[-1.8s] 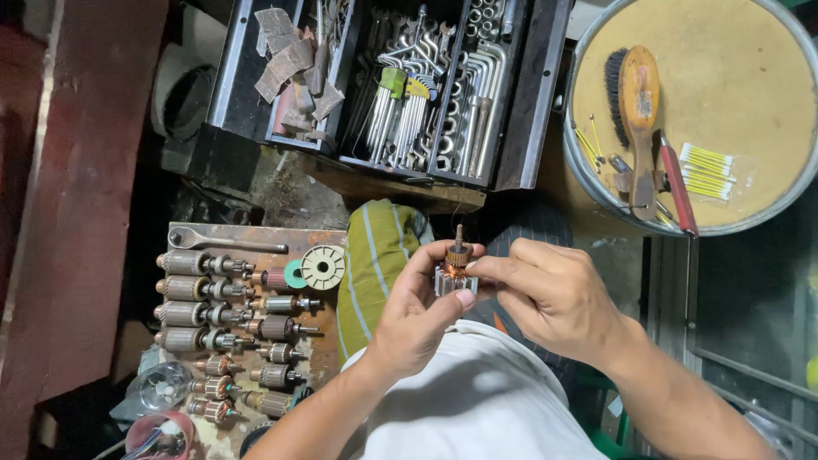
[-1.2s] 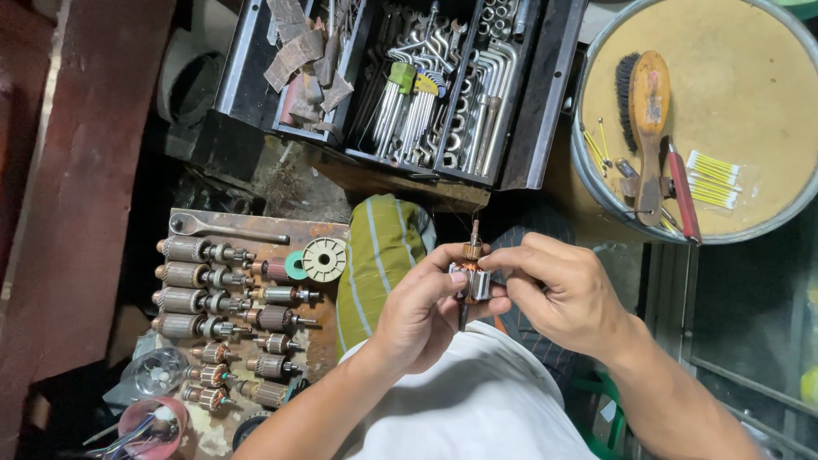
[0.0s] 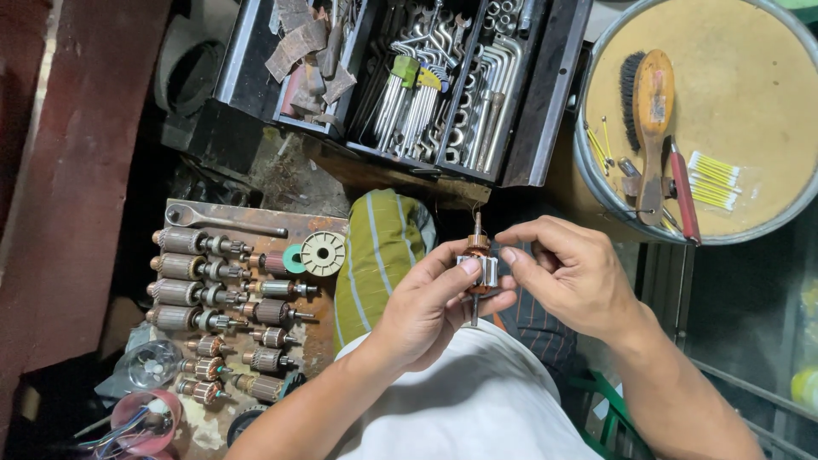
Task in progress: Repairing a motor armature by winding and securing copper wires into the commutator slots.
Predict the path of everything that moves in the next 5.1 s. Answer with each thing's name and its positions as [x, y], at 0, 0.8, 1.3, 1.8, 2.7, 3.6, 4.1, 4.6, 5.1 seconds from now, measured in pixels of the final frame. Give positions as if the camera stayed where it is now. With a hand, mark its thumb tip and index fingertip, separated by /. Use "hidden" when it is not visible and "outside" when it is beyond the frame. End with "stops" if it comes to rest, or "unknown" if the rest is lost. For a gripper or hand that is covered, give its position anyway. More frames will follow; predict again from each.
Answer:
left hand: [476, 264]/[490, 249] [487, 273]/[503, 253] [489, 276]/[501, 254] [491, 277]/[495, 250] [480, 273]/[477, 235] [480, 274]/[470, 221] [485, 280]/[467, 226] [483, 278]/[474, 240] [484, 290]/[474, 242]
right hand: [511, 252]/[499, 245] [503, 246]/[500, 241] [501, 245]/[498, 240] [499, 243]/[492, 242] [515, 259]/[486, 256] [519, 264]/[487, 257] [516, 260]/[486, 256] [516, 255]/[493, 251] [509, 262]/[487, 259]

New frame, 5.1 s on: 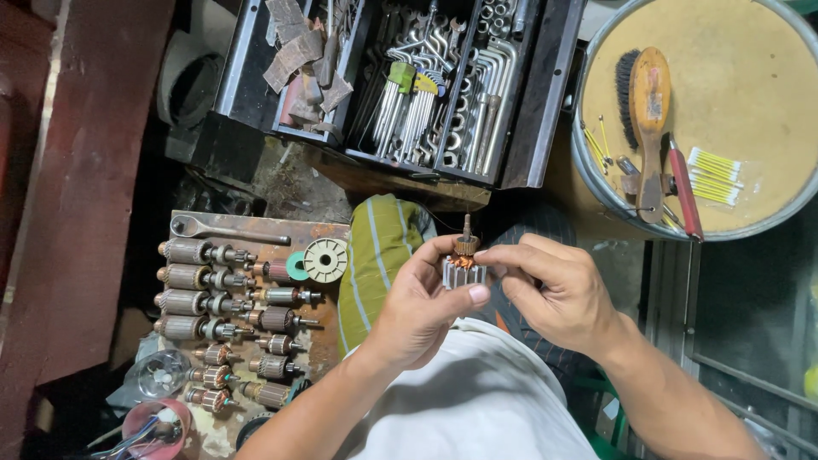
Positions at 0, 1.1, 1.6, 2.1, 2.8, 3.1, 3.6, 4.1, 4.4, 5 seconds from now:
left hand: [479, 293]/[469, 245] [468, 285]/[470, 241] [455, 278]/[466, 239] [452, 267]/[470, 249] [440, 255]/[456, 235] [442, 252]/[457, 230] [446, 258]/[461, 241] [452, 274]/[471, 246] [450, 269]/[467, 244] [461, 273]/[459, 229]
right hand: [502, 264]/[480, 261] [502, 264]/[485, 261] [497, 265]/[479, 262] [485, 285]/[475, 266] [466, 284]/[470, 248] [464, 279]/[471, 246] [468, 285]/[476, 260] [474, 294]/[488, 264] [471, 297]/[483, 264] [497, 277]/[497, 253]

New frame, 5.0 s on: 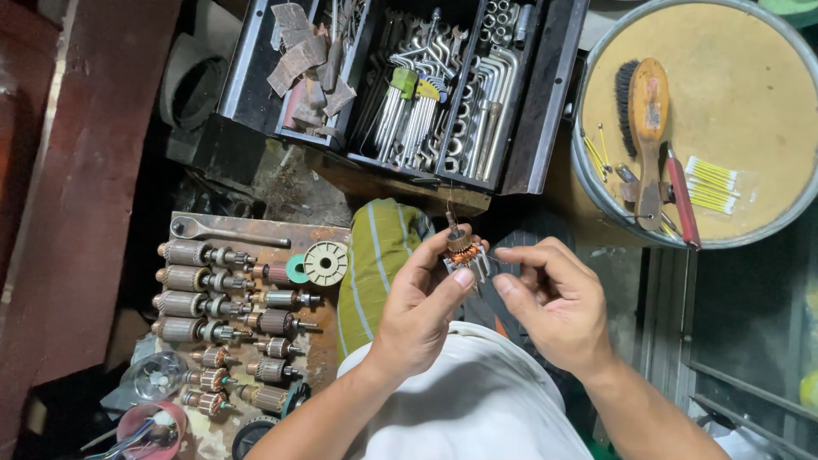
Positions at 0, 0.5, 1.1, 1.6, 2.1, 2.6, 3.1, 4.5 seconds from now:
left hand: [466, 275]/[464, 232] [473, 272]/[466, 230] [472, 270]/[465, 230] [472, 272]/[463, 230] [468, 267]/[463, 233] [462, 254]/[463, 232] [451, 266]/[460, 235] [446, 256]/[455, 235]
right hand: [502, 280]/[501, 256] [513, 269]/[502, 259] [513, 269]/[502, 262] [514, 269]/[504, 263] [509, 272]/[497, 265] [503, 281]/[491, 274] [501, 284]/[489, 276] [493, 281]/[484, 275]

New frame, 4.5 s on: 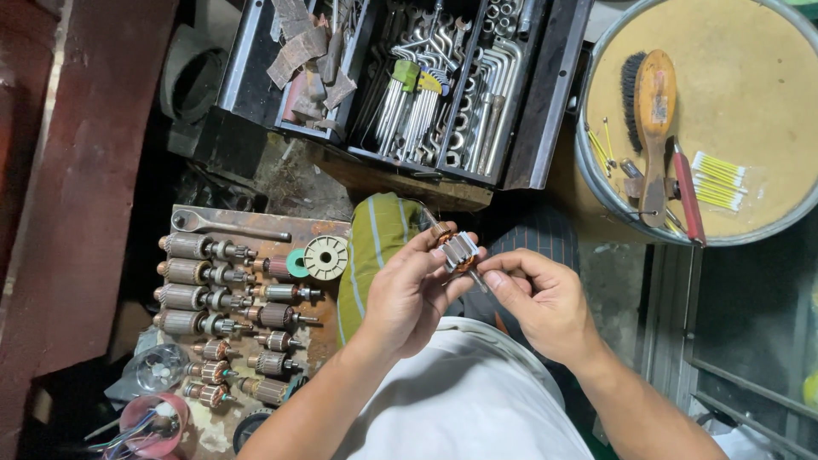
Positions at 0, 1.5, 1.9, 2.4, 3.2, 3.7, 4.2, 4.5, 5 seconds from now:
small motor armature with copper windings and white slot insulation: [458, 252] [466, 267] [469, 267] [474, 273] [474, 274] [466, 277] [465, 284] stops
left hand: [443, 252]/[453, 231] [464, 248]/[461, 261] [470, 257]/[464, 261] [488, 287]/[469, 253] [475, 292]/[478, 242] [465, 285]/[481, 242] [452, 278]/[481, 257] stops
right hand: [490, 277]/[481, 271] [490, 256]/[484, 252] [491, 251]/[486, 247] [497, 252]/[493, 249] [500, 259]/[502, 259] [496, 269]/[498, 268] [491, 277]/[494, 276] [495, 276]/[496, 274] [496, 272]/[498, 269]

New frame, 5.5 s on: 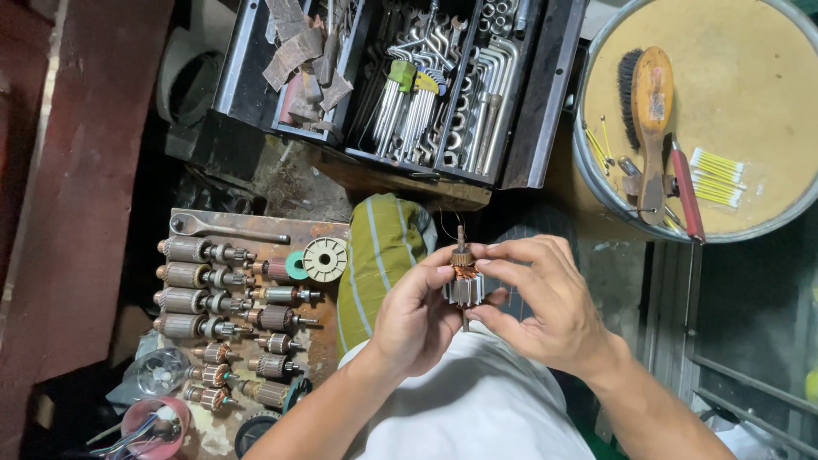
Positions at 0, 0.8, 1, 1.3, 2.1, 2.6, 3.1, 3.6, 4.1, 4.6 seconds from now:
small motor armature with copper windings and white slot insulation: [464, 286] [494, 291] [501, 299] [503, 309] [520, 311] [511, 317] [509, 320] [511, 297] [484, 283] [475, 282]
left hand: [451, 277]/[479, 249] [483, 321]/[482, 271] [490, 331]/[488, 279] [495, 337]/[495, 285] [510, 344]/[511, 290] [503, 349]/[510, 296] [497, 348]/[511, 297] [503, 327]/[505, 280] [494, 308]/[482, 250] [493, 308]/[473, 253]
right hand: [471, 305]/[476, 260] [509, 325]/[520, 268] [518, 336]/[525, 275] [519, 342]/[521, 281] [535, 343]/[540, 287] [535, 345]/[531, 288] [531, 350]/[520, 295] [538, 321]/[530, 270] [509, 309]/[500, 272] [511, 283]/[505, 264]

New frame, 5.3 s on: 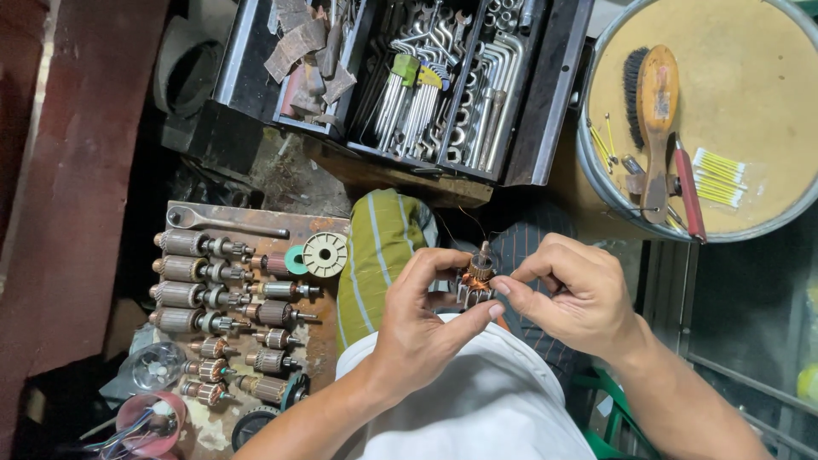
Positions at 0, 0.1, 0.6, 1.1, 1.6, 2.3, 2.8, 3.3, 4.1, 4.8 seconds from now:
small motor armature with copper windings and white slot insulation: [476, 287] [476, 288] [478, 285] [476, 282] [473, 279] [466, 264] [468, 259] [465, 255] [462, 266] [467, 271]
left hand: [500, 309]/[475, 265] [500, 307]/[474, 265] [493, 310]/[469, 267] [481, 313]/[461, 266] [478, 309]/[456, 264] [452, 275]/[453, 246] [454, 263]/[468, 235] [443, 262]/[460, 236] [456, 252]/[455, 258] [463, 259]/[457, 265]
right hand: [499, 284]/[517, 284] [500, 283]/[517, 284] [509, 282]/[523, 284] [513, 282]/[530, 285] [514, 283]/[531, 289] [501, 287]/[495, 281] [497, 292]/[492, 281] [495, 286]/[495, 274] [500, 285]/[485, 290] [494, 260]/[489, 263]

